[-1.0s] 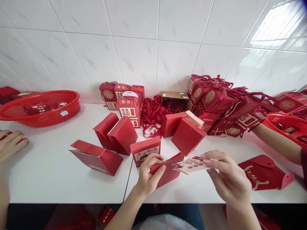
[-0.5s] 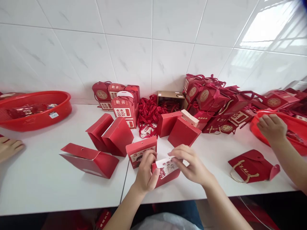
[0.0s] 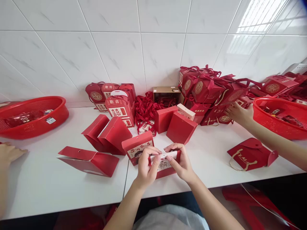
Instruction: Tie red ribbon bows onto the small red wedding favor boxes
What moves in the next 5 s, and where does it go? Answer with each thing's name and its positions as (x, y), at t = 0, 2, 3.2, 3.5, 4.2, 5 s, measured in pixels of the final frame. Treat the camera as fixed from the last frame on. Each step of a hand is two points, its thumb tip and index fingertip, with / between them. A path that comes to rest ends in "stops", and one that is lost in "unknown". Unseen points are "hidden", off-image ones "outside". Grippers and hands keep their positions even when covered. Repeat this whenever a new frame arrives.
red favor box with window: (167, 167) (172, 149) hidden hidden (184, 179) (180, 179)
white and red printed card: (165, 161) (168, 148) hidden hidden (182, 175) (180, 172)
favor box with cream top: (186, 113) (180, 118) (163, 120) stops
red ribbon strap: hidden hidden hidden (181, 119) (178, 161) (185, 180)
left hand: (158, 155)/(158, 156) (135, 109)/(135, 106) unknown
right hand: (169, 157)/(171, 150) (181, 125)/(187, 119) (171, 116)/(171, 114) (182, 122)/(178, 123) (180, 162)/(175, 169) (188, 180)/(187, 180)

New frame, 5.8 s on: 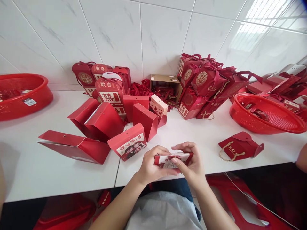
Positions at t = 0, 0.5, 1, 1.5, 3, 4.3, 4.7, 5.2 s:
red favor box with window: (174, 162) (176, 169) (174, 220) outside (188, 204) (189, 181) (198, 128) (201, 120)
white and red printed card: (173, 160) (176, 166) (176, 220) outside (188, 206) (190, 175) (202, 123) (206, 115)
red ribbon strap: (170, 188) (162, 220) outside outside outside (186, 164) (205, 114) (208, 107)
left hand: (179, 176)/(168, 156) (172, 168)/(157, 151) outside outside outside (175, 163)/(180, 163) (160, 167)/(160, 152) (153, 172)/(156, 166)
right hand: (173, 158)/(181, 151) (175, 171)/(186, 175) (183, 229)/outside outside (186, 214)/outside (183, 172)/(189, 160) (201, 125)/(204, 118) (171, 116)/(171, 112)

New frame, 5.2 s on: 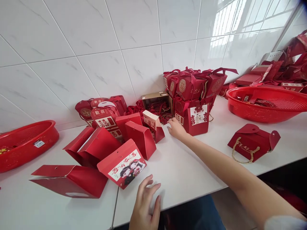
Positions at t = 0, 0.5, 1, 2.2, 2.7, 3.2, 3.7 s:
red favor box with couple picture: (123, 164) (123, 164) (123, 164) (123, 164) (123, 164) (147, 192) (151, 200)
red ribbon strap: hidden hidden (184, 175) outside outside (158, 195) (156, 199)
bunch of red and gold straps: hidden (168, 128) (170, 175) stops
left hand: (156, 198)/(159, 188) (157, 199)/(161, 190) (181, 185)/(182, 180) outside/(161, 227) (124, 194)/(110, 186) (132, 184)/(134, 180) (138, 195)/(141, 193)
right hand: (169, 127)/(167, 123) (166, 136)/(167, 134) (186, 179)/(182, 183) outside/(165, 228) (158, 216)/(161, 216) (154, 196)/(154, 194) (152, 194)/(149, 197)

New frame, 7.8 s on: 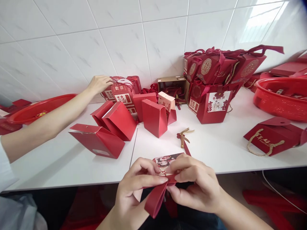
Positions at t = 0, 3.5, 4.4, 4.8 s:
red favor box with couple picture: (168, 169) (235, 104) stops
red ribbon strap: (156, 198) (238, 92) stops
gold ribbon strap: (185, 134) (185, 134) (185, 134) (179, 128)
right hand: (170, 185)/(176, 188) (184, 95)/(183, 97) (190, 121)/(190, 117) (190, 135)/(186, 138)

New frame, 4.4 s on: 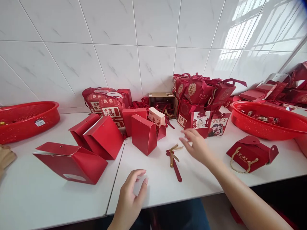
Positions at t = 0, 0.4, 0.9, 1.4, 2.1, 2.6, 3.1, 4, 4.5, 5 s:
plain red favor box: (144, 134) (144, 134) (144, 134) (144, 134) (144, 134) (144, 134) (144, 134) (145, 139) (156, 174) (169, 175)
gold ribbon strap: (174, 152) (170, 146) (163, 176) (168, 187) (178, 216) (181, 217) (183, 212) (187, 201) (167, 186) (177, 177)
left hand: (146, 177)/(146, 174) (149, 171)/(152, 172) (170, 174)/(172, 183) (165, 181)/(171, 181) (168, 202)/(171, 210) (167, 211)/(170, 211) (162, 203)/(156, 209) (141, 139)/(139, 125) (143, 164)/(149, 164) (156, 165)/(153, 151)
right hand: (180, 139)/(180, 135) (180, 154)/(176, 157) (176, 183)/(172, 174) (176, 185)/(173, 183) (172, 212)/(168, 217) (173, 214)/(165, 229) (166, 209)/(157, 219) (191, 205)/(189, 204) (165, 174)/(164, 174) (178, 169)/(178, 169)

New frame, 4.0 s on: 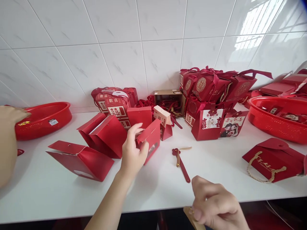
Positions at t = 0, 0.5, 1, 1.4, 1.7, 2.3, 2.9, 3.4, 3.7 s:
plain red favor box: (149, 140) (159, 179) (174, 180) (175, 182) (174, 181) (174, 181) (164, 179) (177, 173) (173, 175)
gold ribbon strap: (193, 217) (170, 195) (182, 186) (183, 187) (181, 186) (181, 186) (171, 182) (184, 180) (175, 184)
white and red printed card: (139, 132) (139, 132) (139, 132) (145, 135) (147, 145) (146, 144) (145, 145) (161, 175) (157, 179)
left hand: (144, 140)/(142, 126) (145, 168)/(151, 169) (159, 171)/(155, 155) (148, 140)/(149, 137) (150, 143)/(149, 141) (150, 145)/(144, 134) (148, 155)/(145, 121) (155, 168)/(167, 157) (157, 172)/(161, 152)
right hand: (198, 222)/(195, 222) (169, 180)/(168, 180) (184, 176)/(183, 176) (183, 176)/(182, 177) (182, 174)/(181, 176) (182, 174)/(180, 175) (171, 171)/(170, 171) (188, 182)/(187, 186) (175, 166)/(174, 169)

